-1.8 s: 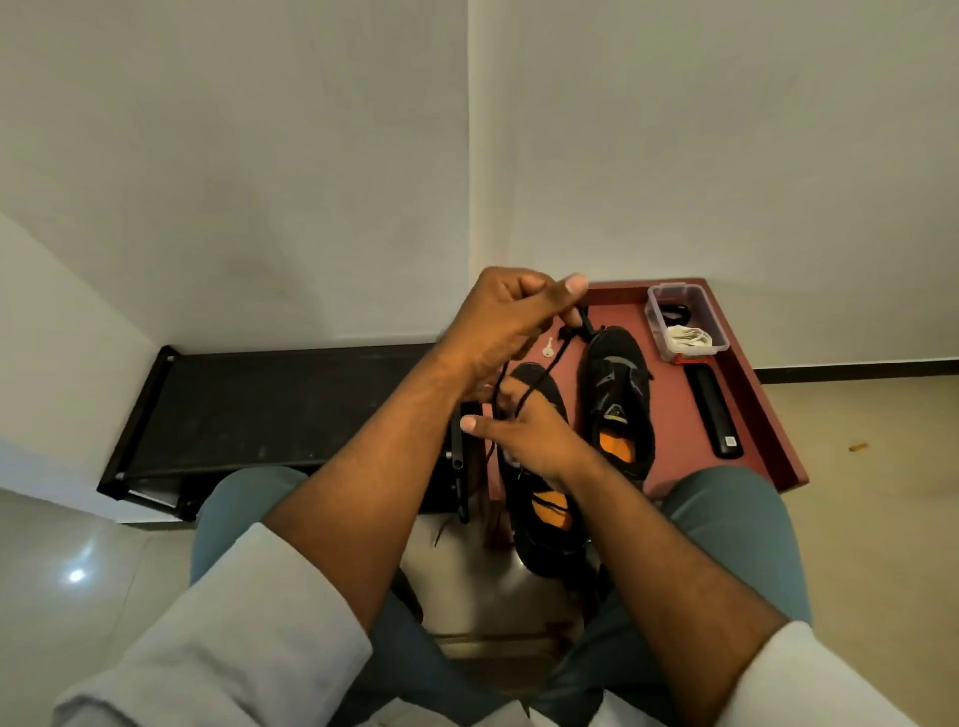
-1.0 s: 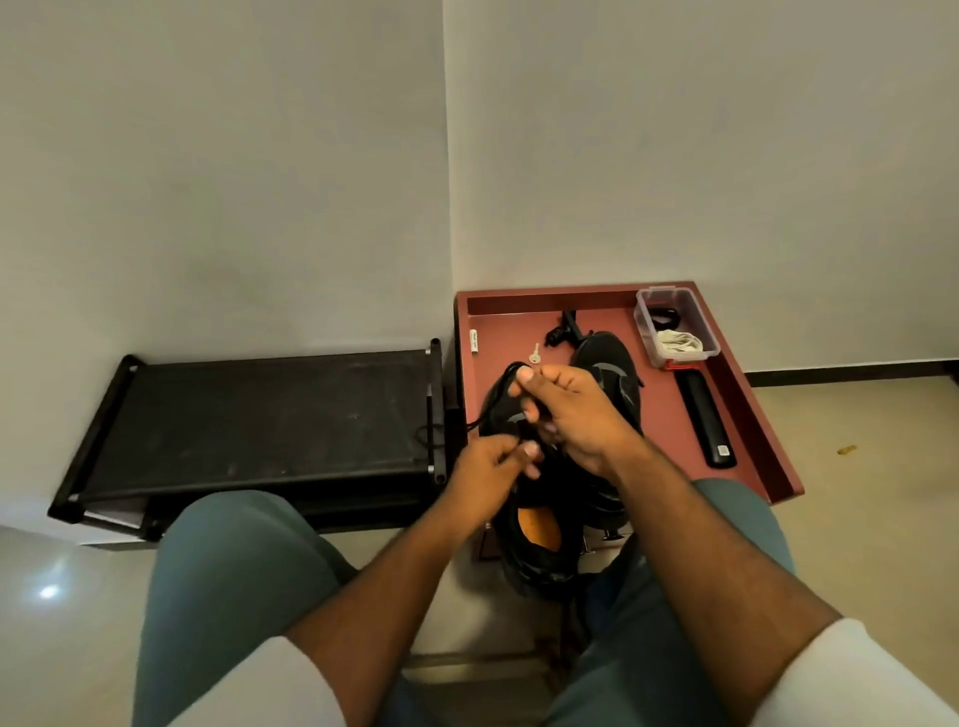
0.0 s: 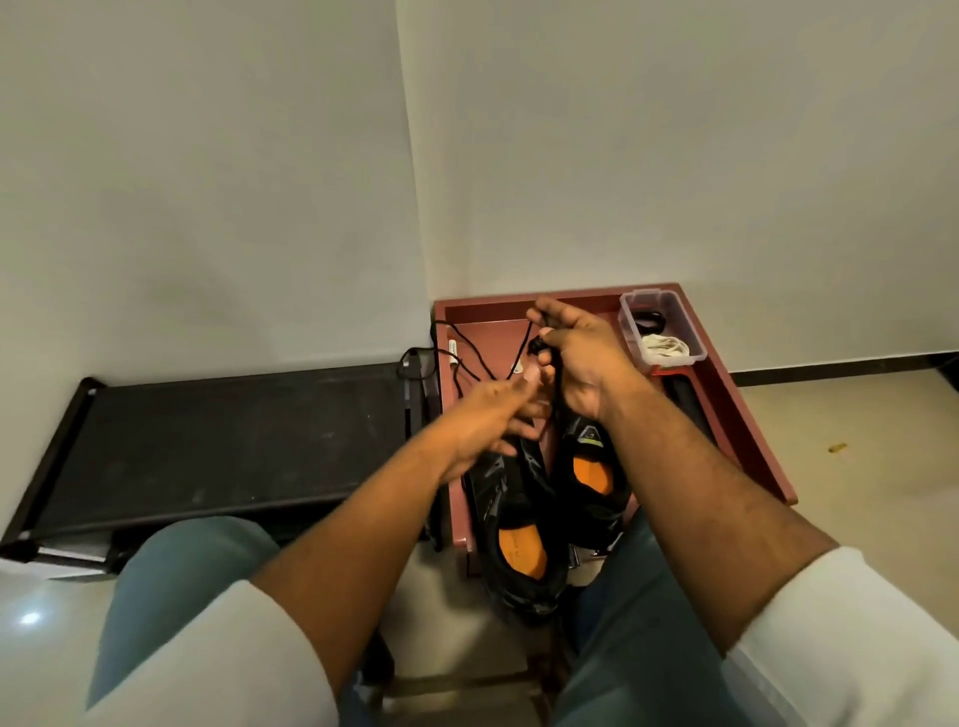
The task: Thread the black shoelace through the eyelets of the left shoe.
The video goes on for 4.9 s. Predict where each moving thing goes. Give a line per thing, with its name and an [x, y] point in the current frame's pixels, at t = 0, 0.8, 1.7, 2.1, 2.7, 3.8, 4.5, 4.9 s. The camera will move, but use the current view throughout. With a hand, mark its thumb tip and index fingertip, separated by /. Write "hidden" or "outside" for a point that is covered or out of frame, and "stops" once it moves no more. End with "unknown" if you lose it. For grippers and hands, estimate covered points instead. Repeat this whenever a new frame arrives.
black shoelace: [468, 348] [473, 347] [470, 370] [475, 370] [472, 370] [478, 374] [468, 384] [459, 369]
black sneaker with orange insole: [514, 510] [514, 510] [520, 497] [521, 496] [521, 496] [518, 499] [508, 458] [508, 453]
left hand: [540, 380]/[553, 402] [531, 398]/[525, 394] [516, 450]/[520, 442] [517, 446]/[517, 438] [516, 445]/[511, 438] [514, 500]/[515, 512] [537, 562]/[507, 511] [528, 548]/[498, 506]
right hand: [544, 339]/[533, 309] [523, 444]/[522, 443] [549, 437]/[546, 428] [544, 430]/[532, 424] [543, 434]/[534, 423] [528, 472]/[509, 454] [549, 471]/[539, 494] [544, 557]/[541, 530]

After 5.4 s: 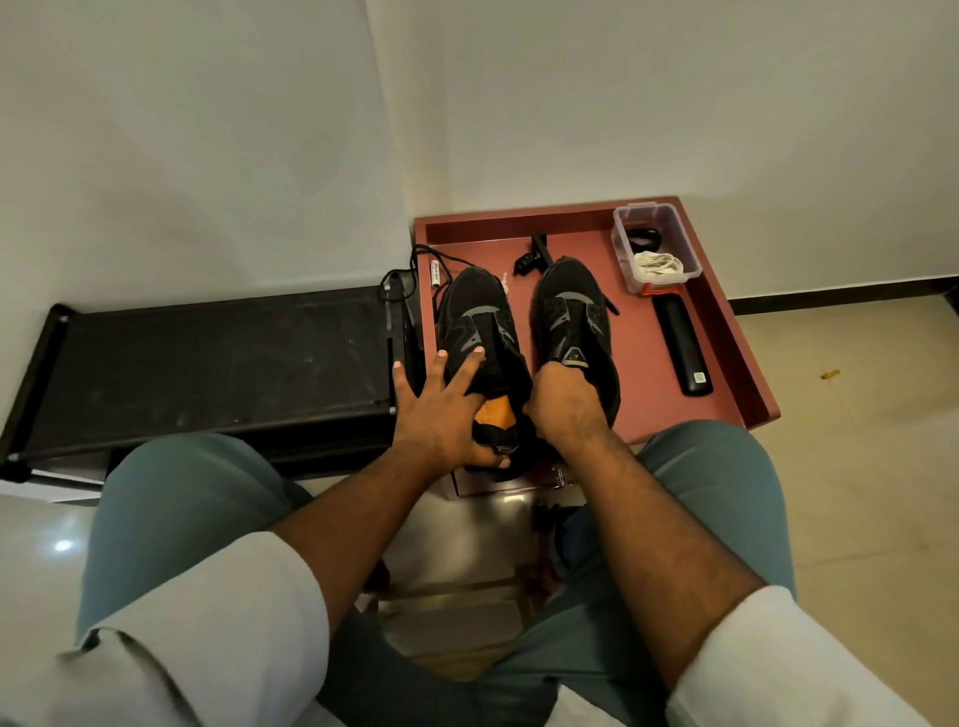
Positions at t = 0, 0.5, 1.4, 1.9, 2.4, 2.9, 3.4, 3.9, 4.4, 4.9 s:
black shoelace: [435, 277] [432, 287] [431, 289] [437, 279] [437, 361] [405, 310] [460, 418] [419, 326] [435, 342] [440, 304]
left hand: [506, 462]/[484, 403] [503, 459]/[484, 414] [503, 461]/[498, 411] [434, 318]/[433, 273] [451, 391]/[429, 418] [361, 272]/[373, 263] [468, 393]/[490, 404] [401, 315]/[400, 301] [448, 368]/[473, 399] [465, 329]/[465, 327]
right hand: [540, 396]/[538, 396] [516, 432]/[532, 433] [528, 433]/[551, 423] [506, 390]/[495, 375] [501, 384]/[492, 368] [474, 412]/[453, 428] [468, 431]/[468, 452] [492, 380]/[483, 384] [463, 355]/[451, 344] [470, 335]/[464, 324]

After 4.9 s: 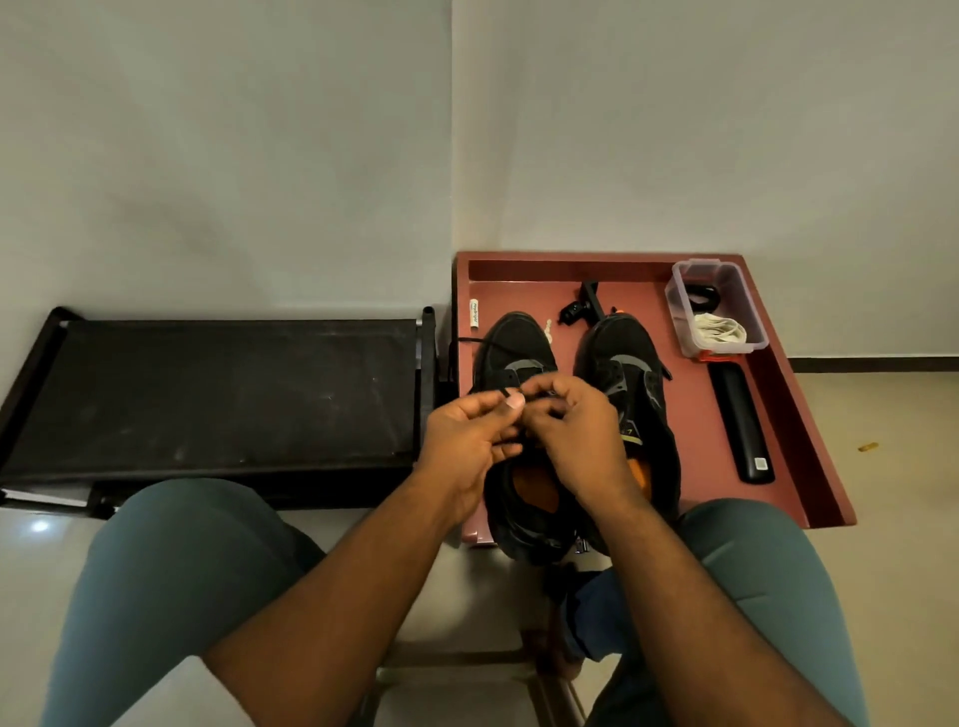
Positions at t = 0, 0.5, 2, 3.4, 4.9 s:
black shoelace: [491, 367] [475, 345] [495, 351] [490, 396] [500, 518]
left hand: [519, 401]/[518, 396] [489, 360]/[475, 346] [510, 364]/[476, 304] [537, 478]/[533, 487] [512, 600]/[499, 601]
right hand: [522, 406]/[517, 394] [535, 389]/[530, 371] [514, 389]/[511, 378] [536, 571]/[530, 547] [547, 533]/[541, 496]

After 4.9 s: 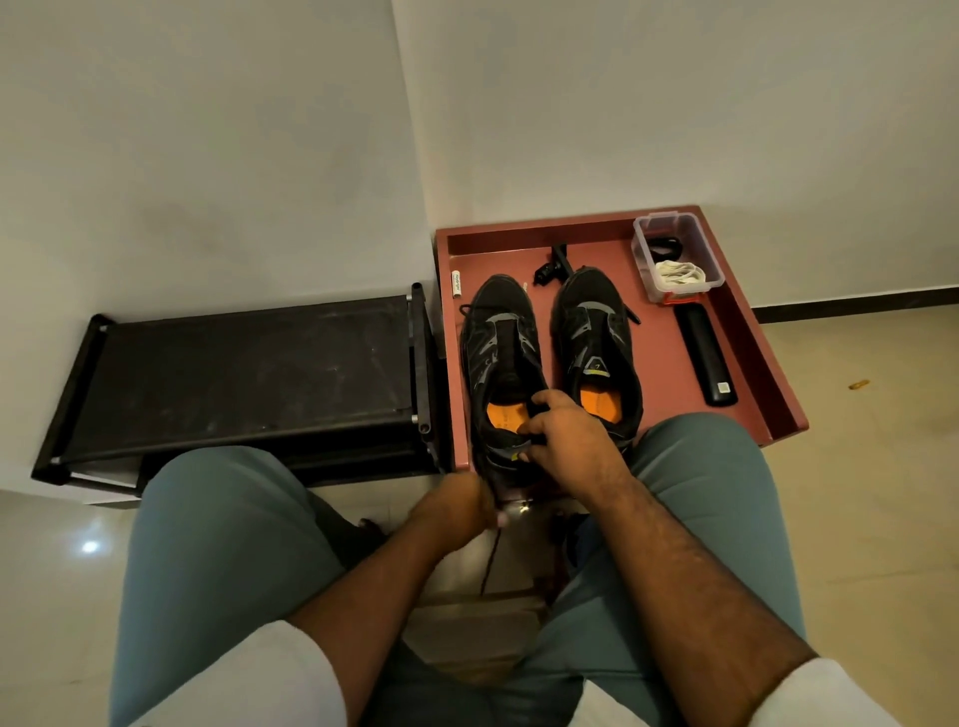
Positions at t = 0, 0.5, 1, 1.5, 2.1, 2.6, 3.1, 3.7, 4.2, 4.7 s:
black shoelace: [487, 450] [479, 410] [491, 436] [492, 452] [503, 410] [507, 418] [519, 385] [539, 190] outside outside
black sneaker with orange insole: [502, 375] [510, 365] [509, 381] [508, 389] [502, 388] [502, 383] [508, 486] stops
left hand: [502, 515]/[492, 519] [474, 422]/[474, 437] [497, 444]/[483, 442] [506, 475]/[493, 471] [512, 437]/[492, 393] [497, 442]/[491, 424] [479, 380]/[488, 373] outside unknown
right hand: [523, 450]/[518, 423] [528, 444]/[522, 423] [530, 445]/[530, 414] [526, 445]/[528, 410] [559, 428]/[558, 400] [548, 439]/[542, 408] [552, 395]/[542, 372] outside unknown

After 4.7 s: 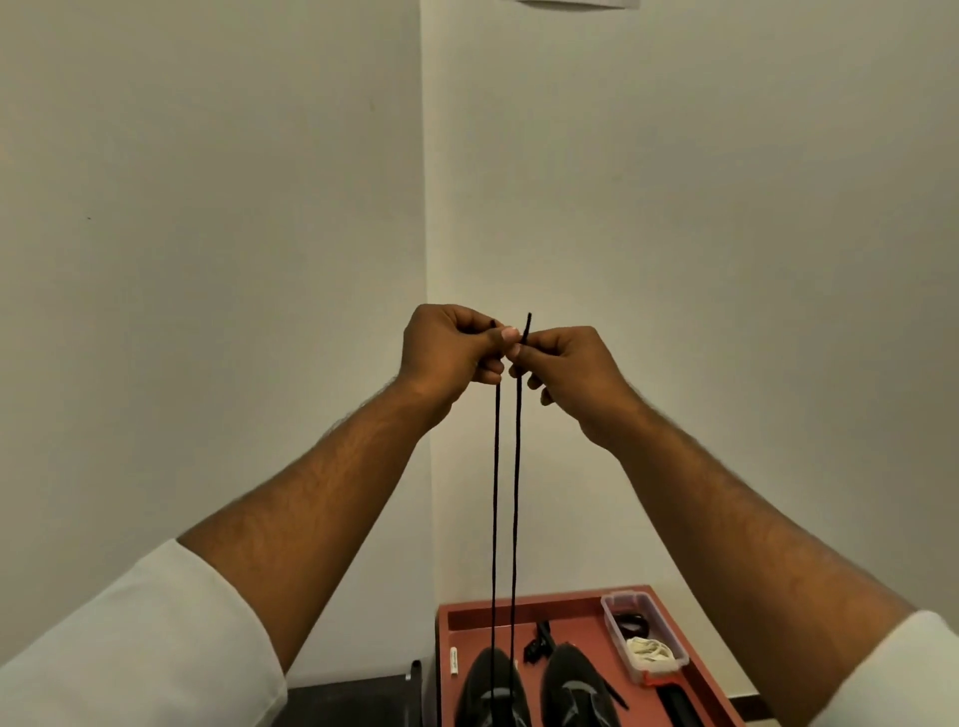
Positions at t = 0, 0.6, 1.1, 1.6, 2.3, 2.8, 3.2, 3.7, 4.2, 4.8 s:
black shoelace: [506, 495] [505, 497] [508, 547] [516, 711] outside outside [518, 531] [504, 477] [527, 485] [527, 524]
black sneaker with orange insole: [493, 700] [493, 700] [493, 700] [493, 700] [487, 696] [491, 723] outside outside stops
left hand: [513, 331]/[508, 334] [517, 332]/[514, 332] [505, 388]/[506, 393] [472, 653]/[474, 655] [493, 693]/[494, 701] [491, 713]/[482, 683] [497, 719]/[496, 677] [491, 457]/[509, 450] [539, 471]/[540, 468] [536, 573]/[536, 572]
right hand: [512, 342]/[503, 356] [502, 360]/[495, 369] [497, 413]/[488, 422] [531, 631]/[522, 648] [515, 726]/outside [524, 674]/[513, 689] [510, 434]/[497, 440] [495, 336]/[487, 346] [518, 318]/[513, 339] [539, 401]/[533, 417]

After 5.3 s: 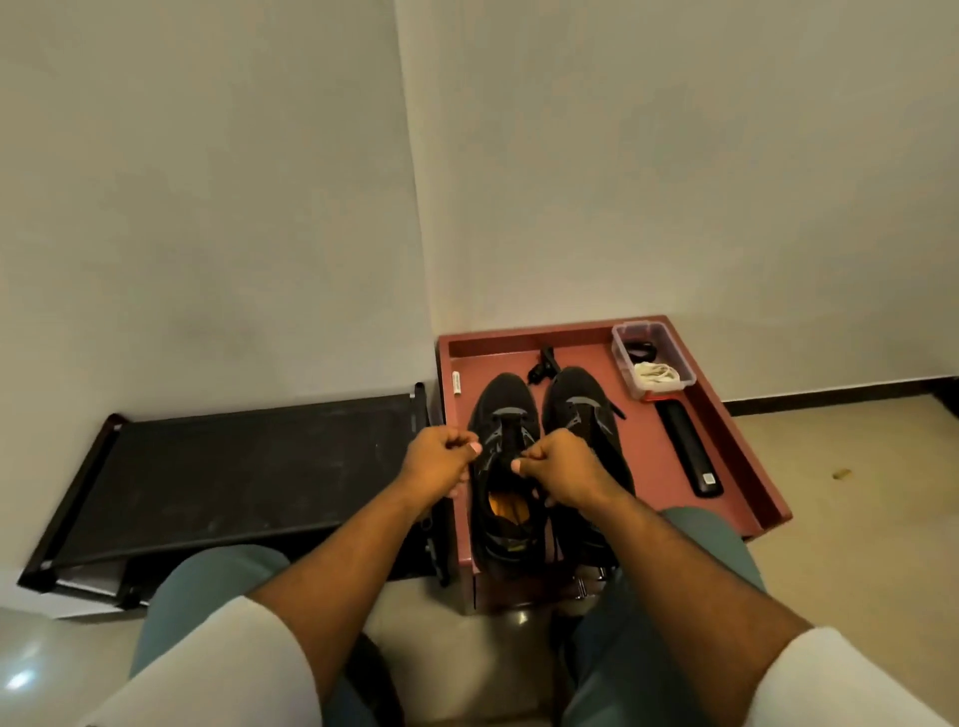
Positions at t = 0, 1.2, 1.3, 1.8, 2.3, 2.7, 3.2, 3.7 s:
black shoelace: [498, 462] [519, 443] [525, 440] [527, 431] [526, 443] [529, 436] [519, 433] [518, 434]
left hand: [474, 446]/[477, 445] [505, 434]/[514, 428] [488, 435]/[498, 415] [440, 410]/[445, 398] [448, 436]/[448, 431] [535, 441]/[541, 425] [509, 426]/[508, 443] [513, 435]/[520, 443]
right hand: [514, 464]/[536, 485] [540, 429]/[535, 434] [572, 422]/[564, 426] [617, 434]/[614, 436] [603, 451]/[600, 447] [534, 428]/[544, 428] [524, 440]/[531, 431] [536, 437]/[523, 428]

